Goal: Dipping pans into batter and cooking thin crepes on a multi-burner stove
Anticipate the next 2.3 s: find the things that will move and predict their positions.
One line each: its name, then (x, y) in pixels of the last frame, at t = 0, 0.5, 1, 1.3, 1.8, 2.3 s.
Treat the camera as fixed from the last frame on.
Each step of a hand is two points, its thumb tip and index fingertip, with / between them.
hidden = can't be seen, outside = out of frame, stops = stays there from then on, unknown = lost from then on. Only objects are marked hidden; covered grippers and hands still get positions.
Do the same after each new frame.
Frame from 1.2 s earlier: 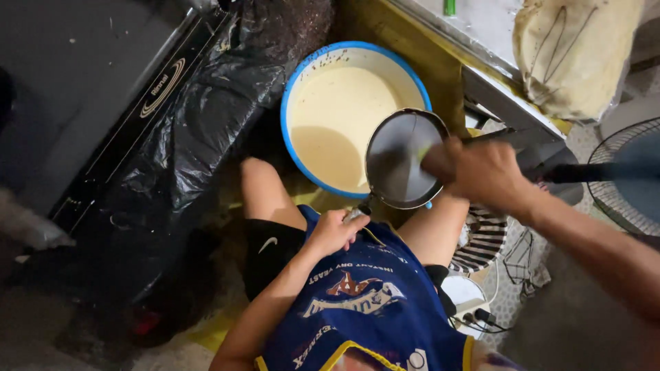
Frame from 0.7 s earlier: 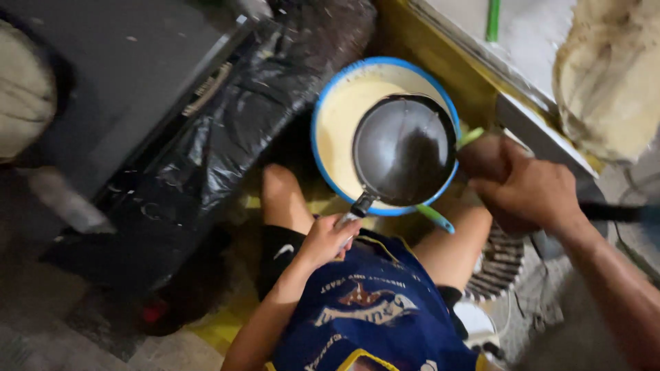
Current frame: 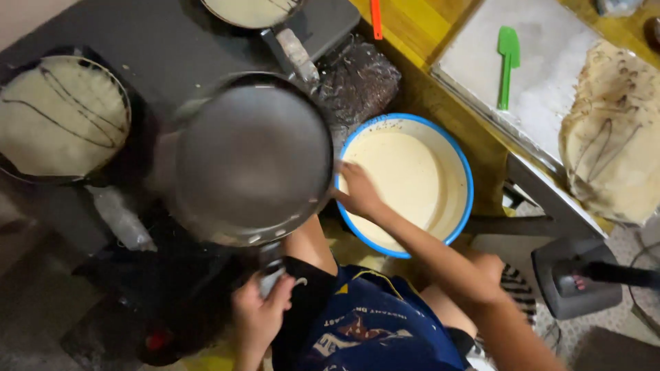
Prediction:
small black frying pan: (254, 162) (382, 183) (378, 164) (393, 167) (376, 158) (423, 169)
chocolate squeeze bottle with green cap: (367, 176) (268, 143) stops
ladle with green handle: (444, 230) (444, 215) (452, 207) (434, 184) (440, 159) (439, 190)
left hand: (289, 282)/(285, 280) (354, 241)/(333, 249) (342, 214)/(324, 223) (352, 204)/(346, 221) (345, 219)/(353, 237) (381, 207)/(378, 229)
right hand: (334, 194)/(338, 160) (469, 225)/(469, 224) (502, 244)/(510, 227) (484, 233)/(494, 210) (484, 217)/(496, 191) (480, 241)/(491, 220)

